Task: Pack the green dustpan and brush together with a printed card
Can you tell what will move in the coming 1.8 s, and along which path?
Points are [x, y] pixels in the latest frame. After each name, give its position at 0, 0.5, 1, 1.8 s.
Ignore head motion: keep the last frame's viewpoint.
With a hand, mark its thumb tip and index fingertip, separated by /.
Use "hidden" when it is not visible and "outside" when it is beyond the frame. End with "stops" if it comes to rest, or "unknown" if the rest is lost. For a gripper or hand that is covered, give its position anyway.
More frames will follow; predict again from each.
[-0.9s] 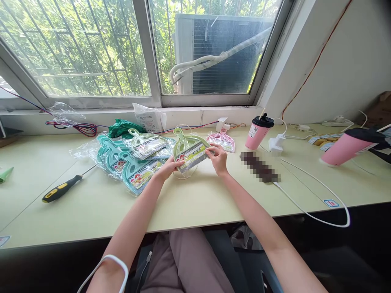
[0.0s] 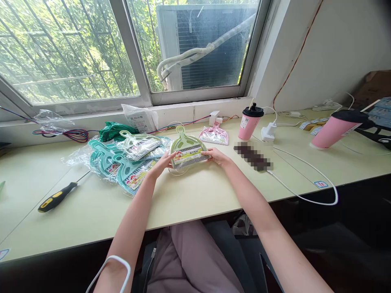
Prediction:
green dustpan and brush set with printed card: [188, 151] [189, 144] [184, 145] [183, 145]
right hand: [200, 153]/[200, 152] [200, 150]/[201, 150] [196, 151]/[196, 151] [191, 151]/[195, 143]

